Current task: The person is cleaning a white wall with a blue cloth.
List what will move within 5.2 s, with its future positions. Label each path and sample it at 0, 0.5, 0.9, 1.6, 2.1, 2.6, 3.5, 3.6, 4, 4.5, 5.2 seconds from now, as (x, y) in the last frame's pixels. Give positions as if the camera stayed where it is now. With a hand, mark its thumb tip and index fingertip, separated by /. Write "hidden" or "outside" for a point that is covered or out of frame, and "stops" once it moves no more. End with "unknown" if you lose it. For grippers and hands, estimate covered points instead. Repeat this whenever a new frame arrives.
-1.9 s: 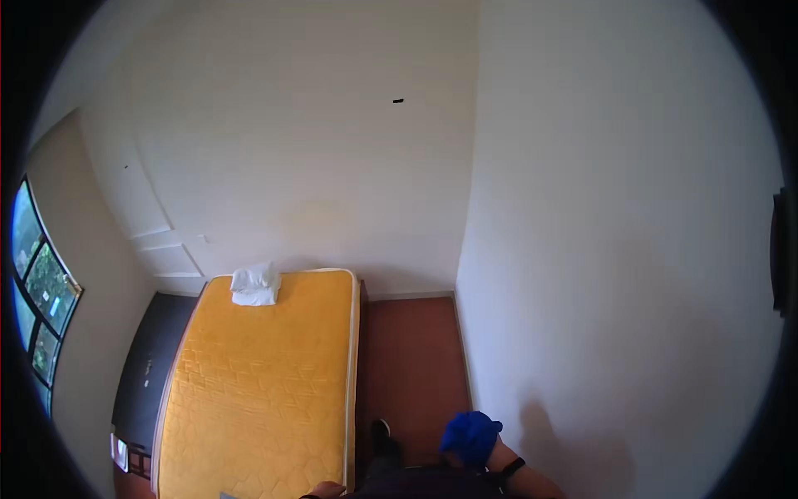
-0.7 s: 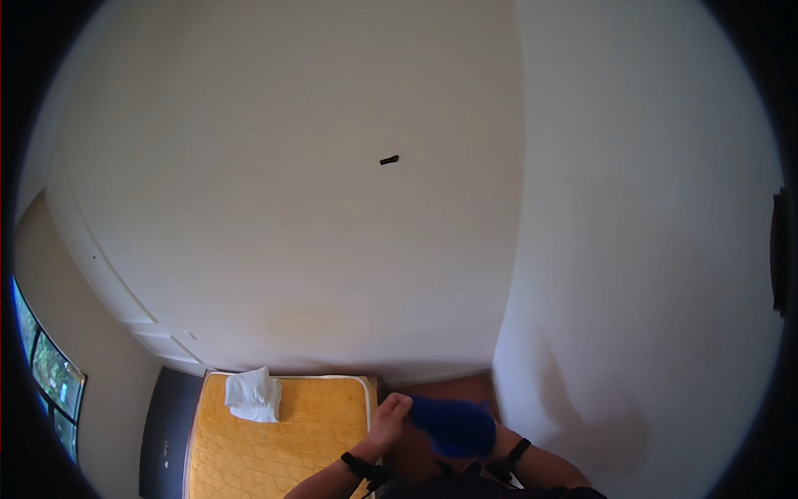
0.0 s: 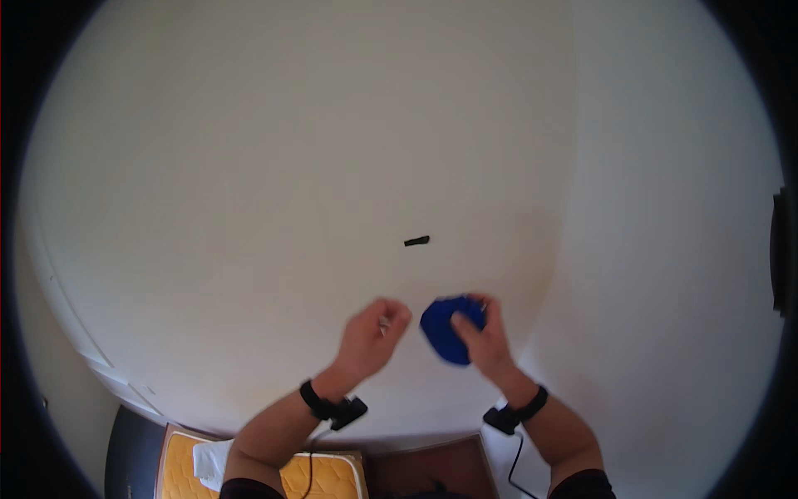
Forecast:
blue cloth: (451, 328) (348, 44) (292, 75) (302, 54) (422, 29) (495, 60) (520, 65) (508, 43) outside (372, 41) (560, 77)
left hand: (406, 317)/(402, 313) (365, 152)/(362, 116) (368, 155)/(362, 122) (368, 153)/(366, 116) (365, 149)/(366, 109) (333, 173)/(331, 139) (331, 143)/(325, 104) (326, 129)/(319, 87) (279, 84)/(262, 38) (323, 101)/(311, 56) (323, 94)/(324, 58)
right hand: (454, 318)/(468, 298) (343, 30)/(364, 9) (291, 85)/(284, 63) (281, 67)/(295, 29) (396, 37)/(414, 7) (478, 57)/(490, 37) (486, 58)/(523, 39) (469, 42)/(510, 19) (286, 21)/outside (342, 75)/(345, 29) (539, 77)/(559, 56)

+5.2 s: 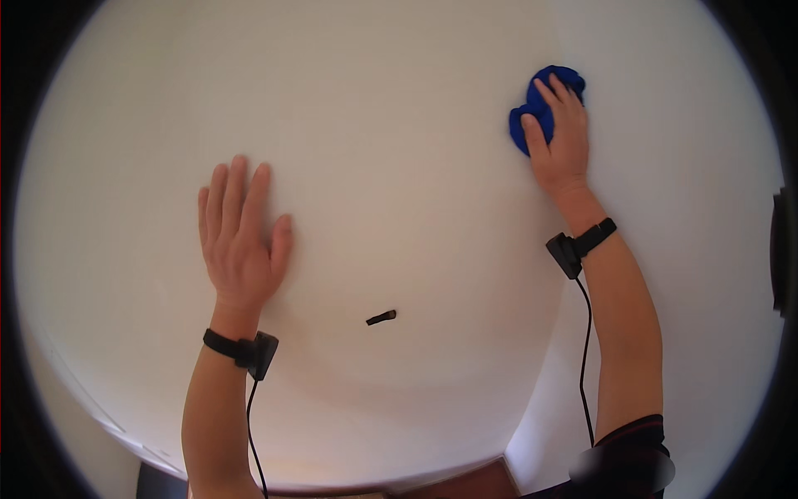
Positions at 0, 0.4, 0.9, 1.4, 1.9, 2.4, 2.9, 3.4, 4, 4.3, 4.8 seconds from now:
blue cloth: (546, 110) (506, 77) (260, 137) (352, 160) (545, 121) (546, 167) (527, 265) (507, 170) (501, 148) (510, 163) (531, 297)
left hand: (274, 212)/(261, 166) (260, 191)/(237, 136) (210, 222)/(187, 162) (284, 199)/(267, 140) (283, 185)/(275, 134) (269, 182)/(265, 132) (274, 183)/(272, 134) unknown
right hand: (522, 117)/(539, 83) (462, 94)/(503, 46) (239, 197)/(229, 139) (332, 209)/(311, 154) (520, 135)/(532, 94) (524, 184)/(540, 146) (504, 279)/(520, 248) (473, 188)/(500, 146) (463, 170)/(484, 120) (472, 189)/(489, 139) (505, 314)/(522, 284)

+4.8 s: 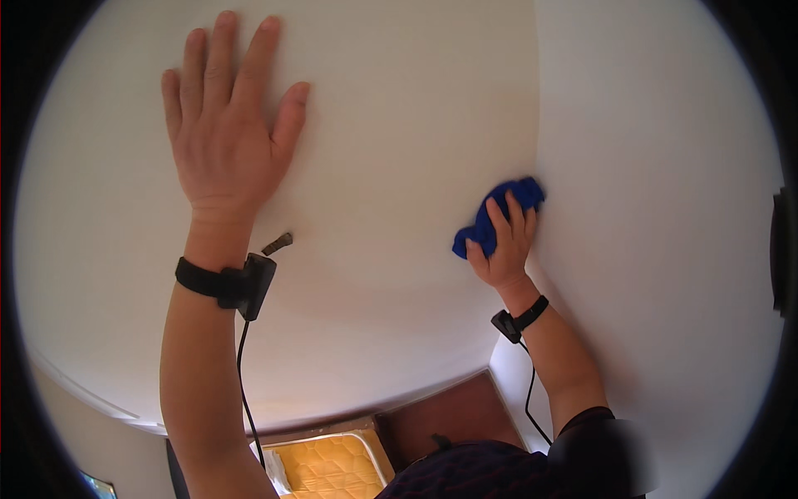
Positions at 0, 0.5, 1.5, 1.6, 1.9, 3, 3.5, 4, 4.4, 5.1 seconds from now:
blue cloth: (499, 217) (471, 71) (495, 244) (495, 250) (496, 272) (375, 139) (467, 272) (495, 273) (514, 240) (490, 250)
left hand: (296, 81)/(277, 21) (290, 93)/(271, 32) (276, 88)/(252, 30) (267, 90)/(250, 33) (257, 91)/(247, 39) (320, 99)/(273, 42) unknown
right hand: (468, 239)/(485, 201) (435, 95)/(459, 42) (462, 263)/(479, 228) (464, 271)/(482, 237) (466, 289)/(487, 260) (358, 131)/(366, 57) (444, 296)/(448, 264) (468, 298)/(478, 267) (467, 255)/(499, 213) (459, 265)/(480, 226)

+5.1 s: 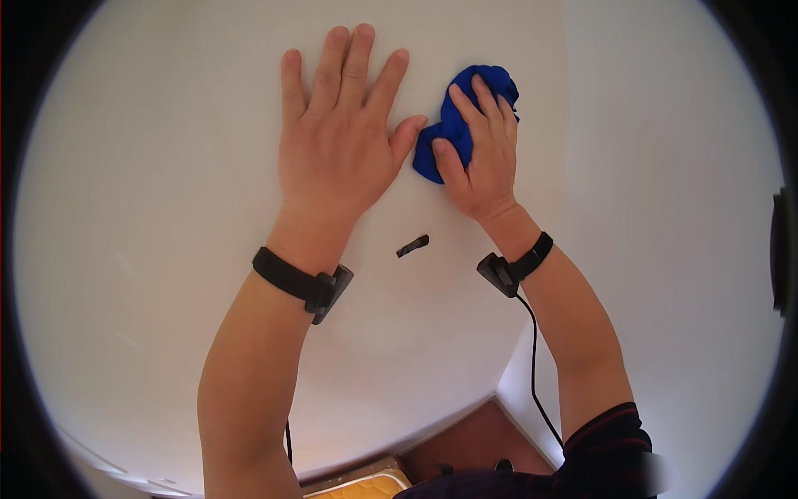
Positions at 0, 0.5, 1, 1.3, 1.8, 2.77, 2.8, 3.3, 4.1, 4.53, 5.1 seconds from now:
blue cloth: (468, 122) (451, 220) (446, 212) (421, 54) (380, 9) (359, 82) (358, 79) (392, 77) (420, 158) (434, 224) (390, 33)
left hand: (413, 116)/(401, 58) (395, 134)/(387, 90) (389, 143)/(382, 97) (391, 140)/(374, 88) (393, 144)/(385, 92) (273, 69)/(259, 31) (275, 60)/(261, 23) (296, 3)/outside (279, 24)/outside (283, 7)/outside outside
right hand: (438, 144)/(455, 94) (436, 242)/(442, 204) (436, 223)/(441, 195) (402, 54)/(430, 27) (353, 20)/outside (338, 112)/(335, 73) (342, 109)/(339, 69) (370, 107)/(372, 66) (407, 178)/(410, 144) (422, 245)/(423, 213) (378, 18)/outside

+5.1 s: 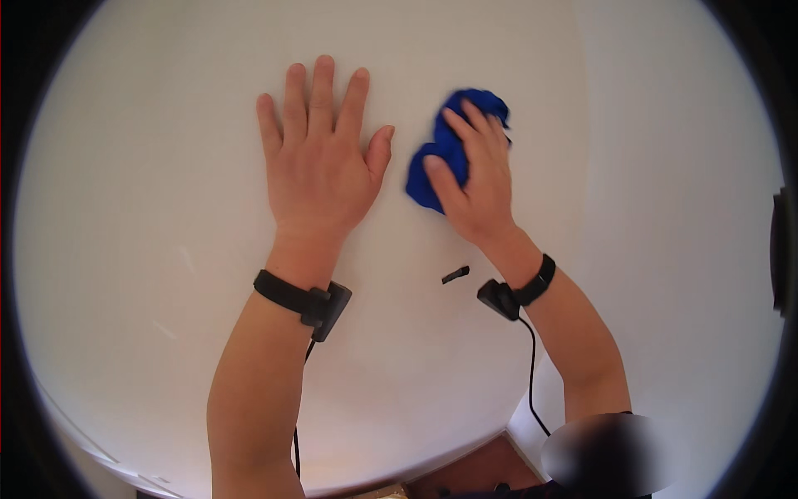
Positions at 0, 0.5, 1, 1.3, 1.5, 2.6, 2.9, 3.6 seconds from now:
blue cloth: (458, 148) (393, 68) (418, 131) (428, 185) (436, 221) (442, 298) (442, 255) (477, 252)
left hand: (384, 96)/(360, 46) (388, 112)/(346, 53) (391, 105)/(351, 58) (382, 105)/(343, 65) (365, 112)/(325, 73) (332, 86)/(284, 44) (328, 100)/(284, 64) (348, 99)/(305, 63)
right hand: (441, 129)/(455, 86) (354, 104)/(363, 48) (390, 166)/(388, 111) (415, 218)/(406, 168) (424, 253)/(415, 213) (429, 324)/(429, 297) (429, 283)/(436, 245) (467, 251)/(482, 219)

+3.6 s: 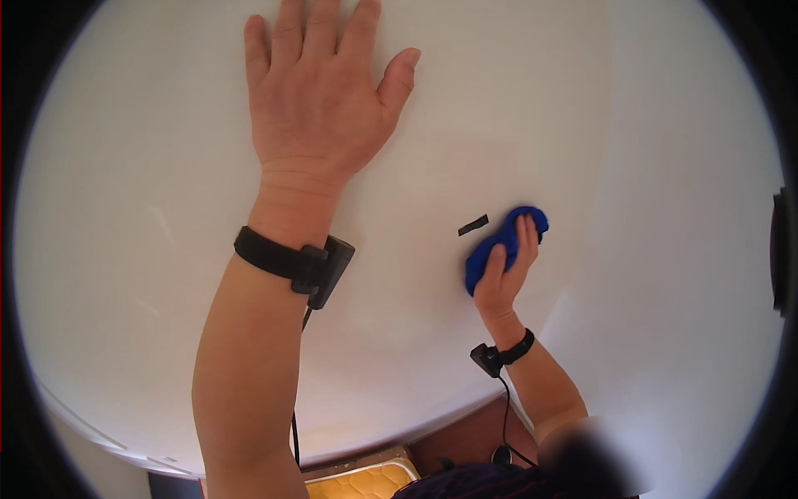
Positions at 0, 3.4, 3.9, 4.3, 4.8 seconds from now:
blue cloth: (505, 249) hidden hidden hidden (345, 137)

